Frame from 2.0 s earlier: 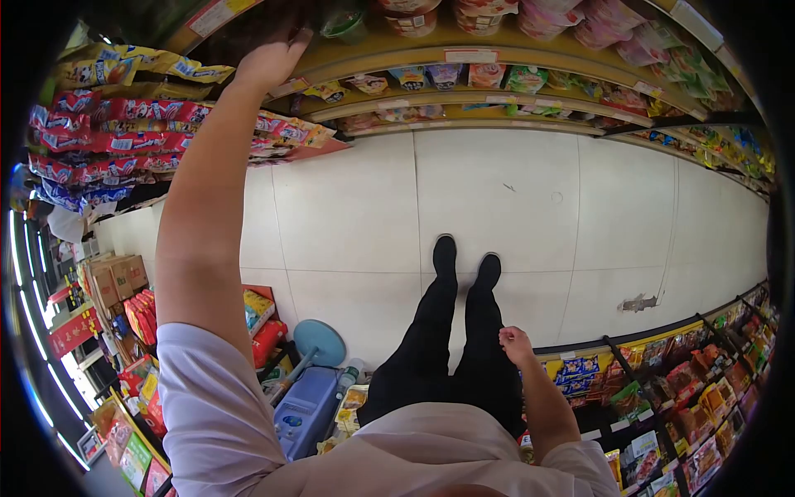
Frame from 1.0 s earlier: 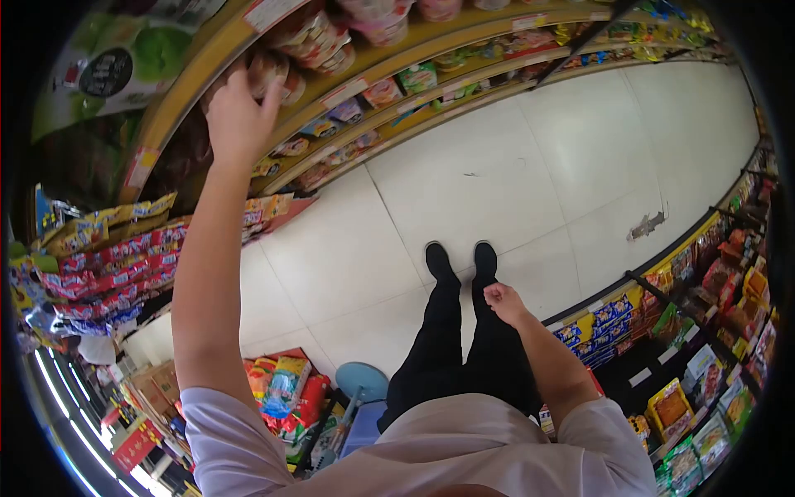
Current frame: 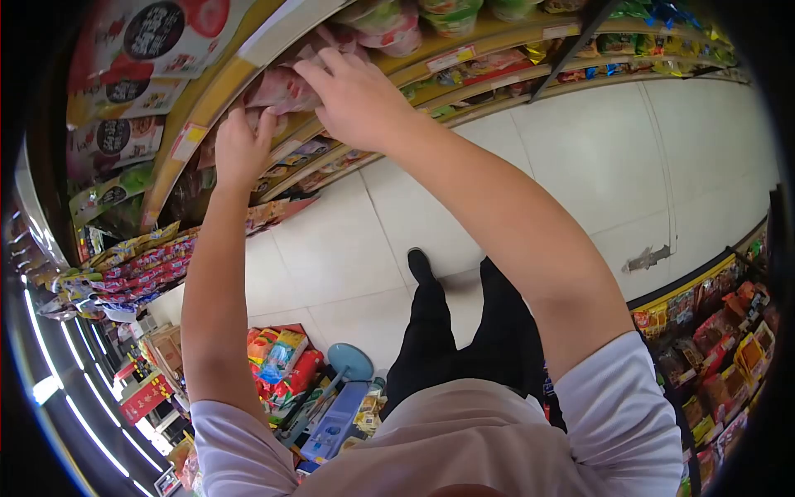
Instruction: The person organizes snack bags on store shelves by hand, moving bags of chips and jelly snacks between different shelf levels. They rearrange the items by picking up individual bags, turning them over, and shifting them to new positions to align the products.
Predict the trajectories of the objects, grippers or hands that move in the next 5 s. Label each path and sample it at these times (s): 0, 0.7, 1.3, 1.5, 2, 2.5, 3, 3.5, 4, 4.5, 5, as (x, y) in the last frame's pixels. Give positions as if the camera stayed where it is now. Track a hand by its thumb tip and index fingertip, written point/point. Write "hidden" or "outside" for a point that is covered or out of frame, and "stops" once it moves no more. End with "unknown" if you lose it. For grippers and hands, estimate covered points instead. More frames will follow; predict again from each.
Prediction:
blue chip bag: hidden hidden hidden (672, 2) (672, 2) (672, 2) (672, 2) (672, 2) (672, 2) (672, 2) outside
left hand: (278, 108)/(254, 102) (404, 35)/(366, 35) (455, 232)/(462, 209) (405, 297)/(400, 288) (573, 87)/(555, 70) outside (607, 0)/(590, 2) (594, 240)/(587, 232) (592, 214)/(586, 210) (694, 67)/(685, 45) (672, 24)/(657, 4)
right hand: (323, 103)/(307, 67) (525, 14)/outside (579, 321)/(583, 311) (596, 342)/(594, 339) (651, 91)/(643, 78) (671, 37)/(662, 14) (655, 13)/outside outside (650, 2)/outside unknown

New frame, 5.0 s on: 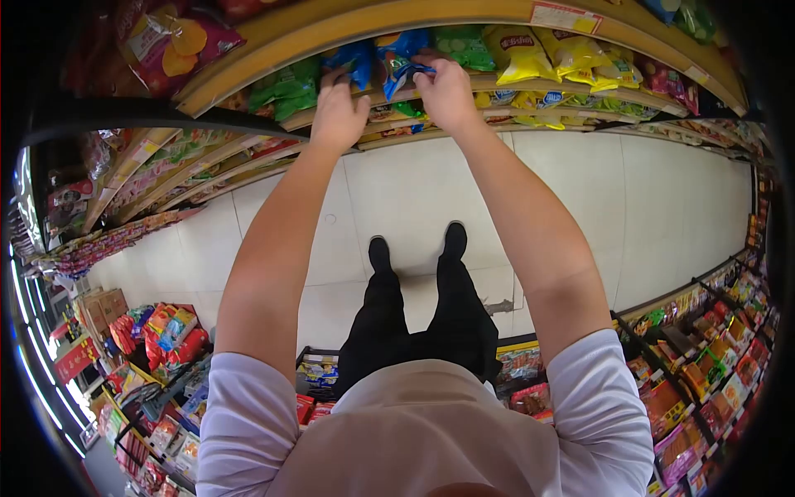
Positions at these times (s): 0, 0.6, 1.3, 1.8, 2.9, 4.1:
yellow chip bag: (520, 56) (520, 56) (520, 56) (520, 56) (562, 51) (556, 51)
left hand: (363, 96)/(348, 76) (372, 115)/(353, 89) (441, 112)/(444, 76) (446, 108)/(457, 75) (571, 107)/(577, 84) (656, 108)/(665, 94)
right hand: (414, 74)/(417, 58) (417, 87)/(420, 59) (465, 75)/(476, 51) (494, 88)/(498, 56) (594, 98)/(594, 67) (670, 99)/(677, 82)

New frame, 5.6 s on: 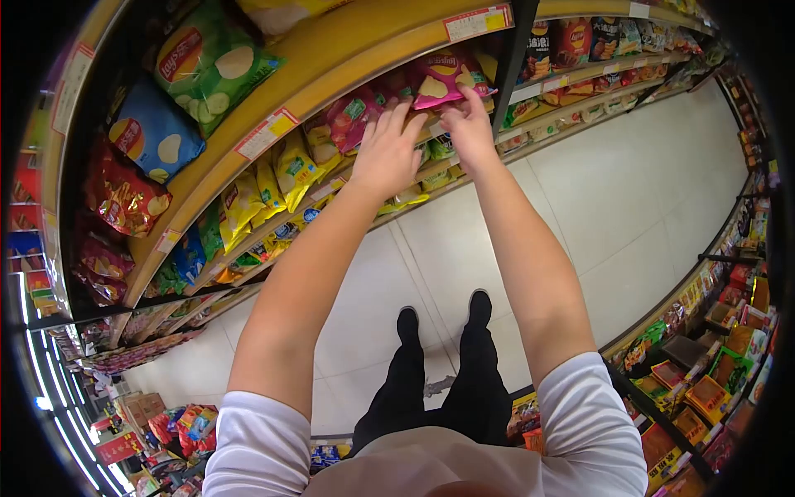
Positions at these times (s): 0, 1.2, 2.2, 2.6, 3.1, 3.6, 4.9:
left hand: (417, 152)/(422, 117) (427, 150)/(426, 110) (540, 157)/(540, 122) (565, 94)/(554, 64) (577, 90)/(572, 60) (592, 87)/(591, 59) (643, 82)/(643, 60)
right hand: (443, 115)/(456, 85) (546, 349)/(548, 340) (532, 303)/(528, 293) (593, 244)/(586, 236) (661, 225)/(658, 220) (627, 73)/(623, 57) (652, 120)/(649, 109)

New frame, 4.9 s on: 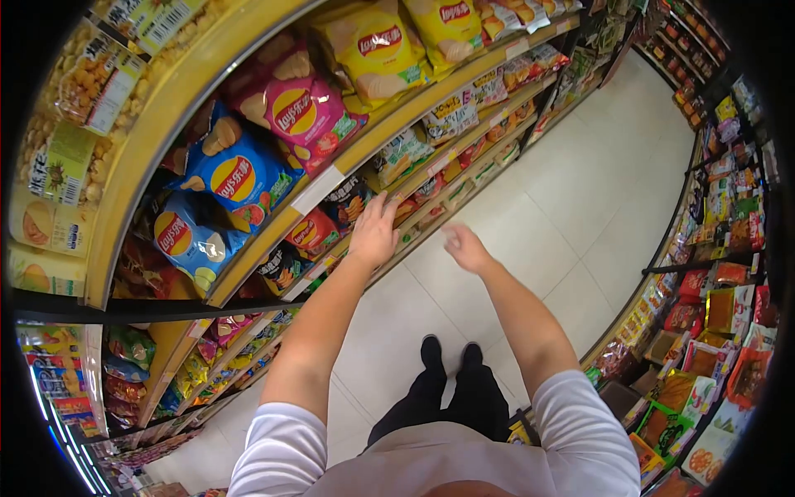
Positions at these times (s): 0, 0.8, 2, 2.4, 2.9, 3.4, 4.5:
white and red snack bag: (548, 58) (548, 58) (548, 58) (548, 58) (537, 59) (535, 62) (515, 72)
left hand: (396, 232)/(395, 199) (487, 235)/(482, 235) (503, 210)/(500, 222) (553, 189)/(546, 189) (548, 95)/(533, 79) (539, 92)/(530, 79) (571, 243)/(560, 244)
right hand: (449, 245)/(446, 229) (585, 271)/(583, 273) (587, 204)/(584, 199) (570, 88)/(565, 73) (553, 67)/(544, 57) (560, 70)/(552, 60) (648, 232)/(646, 231)

